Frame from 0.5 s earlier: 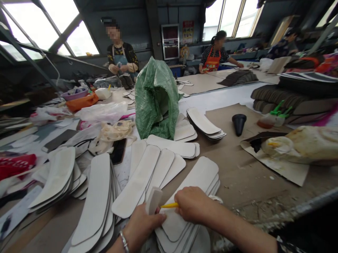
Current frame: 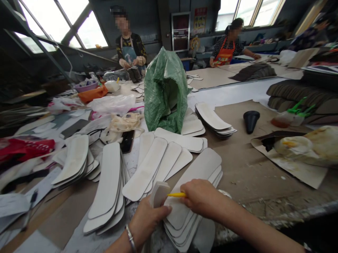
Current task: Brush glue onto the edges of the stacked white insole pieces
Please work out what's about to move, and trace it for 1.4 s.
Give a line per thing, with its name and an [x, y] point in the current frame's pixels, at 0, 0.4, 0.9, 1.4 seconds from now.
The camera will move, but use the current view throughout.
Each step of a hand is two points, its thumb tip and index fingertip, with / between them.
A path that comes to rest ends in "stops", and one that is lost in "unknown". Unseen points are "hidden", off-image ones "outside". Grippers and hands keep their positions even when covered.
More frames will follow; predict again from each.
yellow-handled glue brush: [181, 195] [177, 195] [173, 197] [173, 198]
bunch of thin white strips: [159, 195] [145, 192] [146, 187] [143, 200]
white insole piece: [194, 183] [194, 195] [191, 212] [199, 210]
left hand: [171, 208]/[169, 202] [160, 198]/[157, 205] [155, 189]/[152, 199] [155, 209]/[153, 212]
right hand: [182, 199]/[185, 199] [177, 198]/[181, 201] [171, 205]/[175, 211] [172, 206]/[175, 210]

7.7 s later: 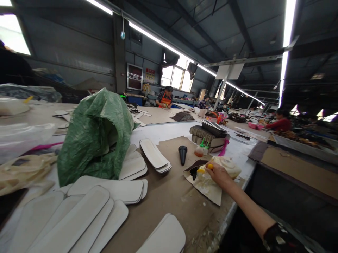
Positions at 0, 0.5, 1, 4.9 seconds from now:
yellow-handled glue brush: [209, 167] [224, 171] outside outside
right hand: [204, 168]/[206, 168] [218, 167]/[220, 174] outside outside

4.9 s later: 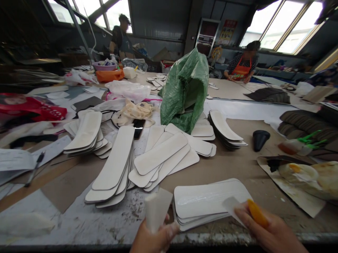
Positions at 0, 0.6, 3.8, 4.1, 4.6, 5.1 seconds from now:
yellow-handled glue brush: [257, 214] [189, 192] [267, 200] [272, 204] [255, 208] [226, 201]
bunch of thin white strips: hidden [165, 194] [155, 197] [150, 199] [158, 202] [166, 203]
white insole piece: [211, 198] [214, 195] [208, 202] [208, 206] [186, 185] [163, 156]
right hand: [231, 207]/[238, 219] [189, 201]/[192, 203] [245, 190]/[247, 203] [244, 197]/[245, 207] [248, 186]/[241, 196] [239, 185]/[217, 194]

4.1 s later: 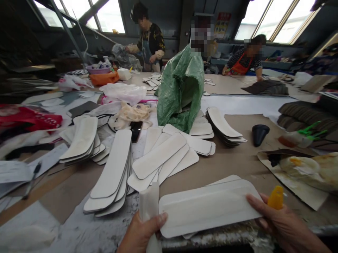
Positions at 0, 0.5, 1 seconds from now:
yellow-handled glue brush: [275, 202] [257, 208] [228, 202]
bunch of thin white strips: [149, 205] [159, 206] [166, 207]
white insole piece: [210, 207] [187, 187] [162, 158]
right hand: [246, 197]/[247, 206] [249, 185]/[242, 196] [240, 186]/[218, 195]

